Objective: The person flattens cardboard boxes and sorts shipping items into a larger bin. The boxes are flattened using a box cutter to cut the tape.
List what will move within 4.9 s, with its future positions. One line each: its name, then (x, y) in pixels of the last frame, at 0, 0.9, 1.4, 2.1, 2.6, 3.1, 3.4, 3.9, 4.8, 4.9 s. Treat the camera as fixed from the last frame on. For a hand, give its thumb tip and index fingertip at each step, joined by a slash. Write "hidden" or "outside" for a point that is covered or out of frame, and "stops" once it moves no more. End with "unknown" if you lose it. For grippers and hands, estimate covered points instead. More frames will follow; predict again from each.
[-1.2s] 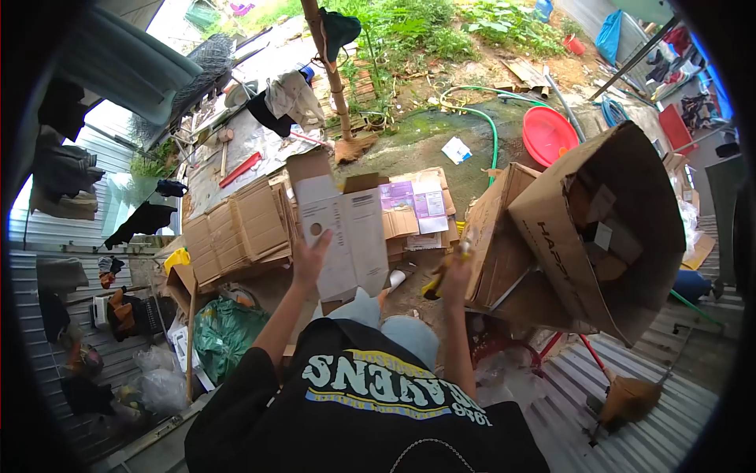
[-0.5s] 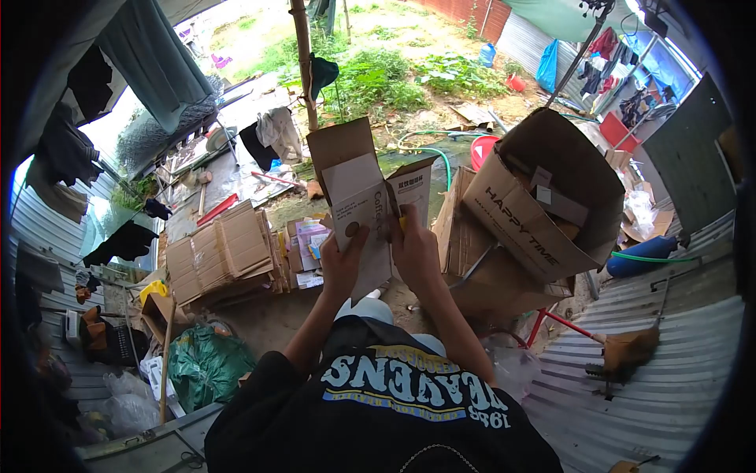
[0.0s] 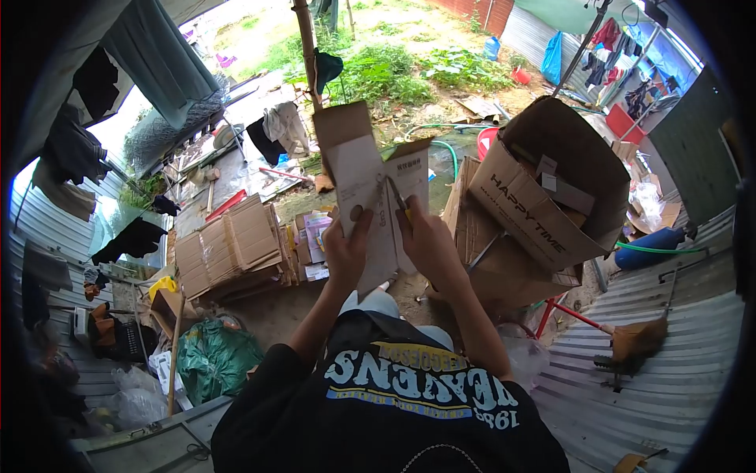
white coffee cup cardboard box: (372, 199) (349, 199) (364, 233) (357, 224) (359, 238) (325, 254) (301, 265) (371, 254) (383, 235) (383, 235)
yellow-handled cutter: (400, 207) (427, 207) (404, 229) (385, 175) (403, 179) (402, 204) (429, 240) (486, 259) (478, 258) (478, 258)
left hand: (368, 215)/(366, 211) (354, 205)/(350, 203) (361, 206)/(369, 204) (294, 170)/(298, 169) (284, 170)/(292, 166) (276, 218)/(288, 214) (297, 228)/(294, 230) (365, 211)/(364, 211) (355, 246)/(354, 243) (360, 259)/(359, 260)
right hand: (403, 217)/(410, 209) (390, 219)/(434, 188) (393, 229)/(395, 214) (372, 177)/(373, 164) (395, 182)/(394, 182) (392, 208)/(394, 210) (421, 244)/(422, 246) (478, 265)/(486, 265) (472, 262)/(479, 259) (472, 262)/(479, 258)

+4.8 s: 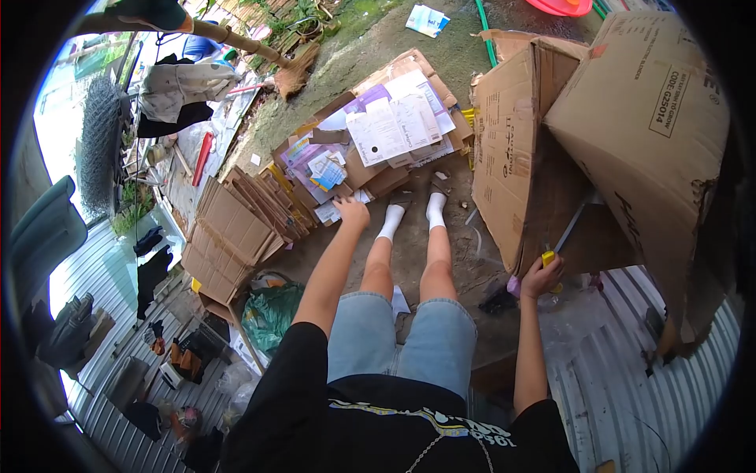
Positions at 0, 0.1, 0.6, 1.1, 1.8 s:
yellow-handled cutter: (553, 251) (552, 250) (553, 244) (531, 242) (710, 340)
left hand: (362, 215)/(359, 203) (376, 232)/(375, 226) (397, 229)/(400, 225) (309, 234)/(316, 229) unknown
right hand: (544, 256)/(554, 253) (543, 256)/(554, 253) (544, 252)/(556, 249) (525, 255)/(535, 248) (718, 348)/(716, 335)

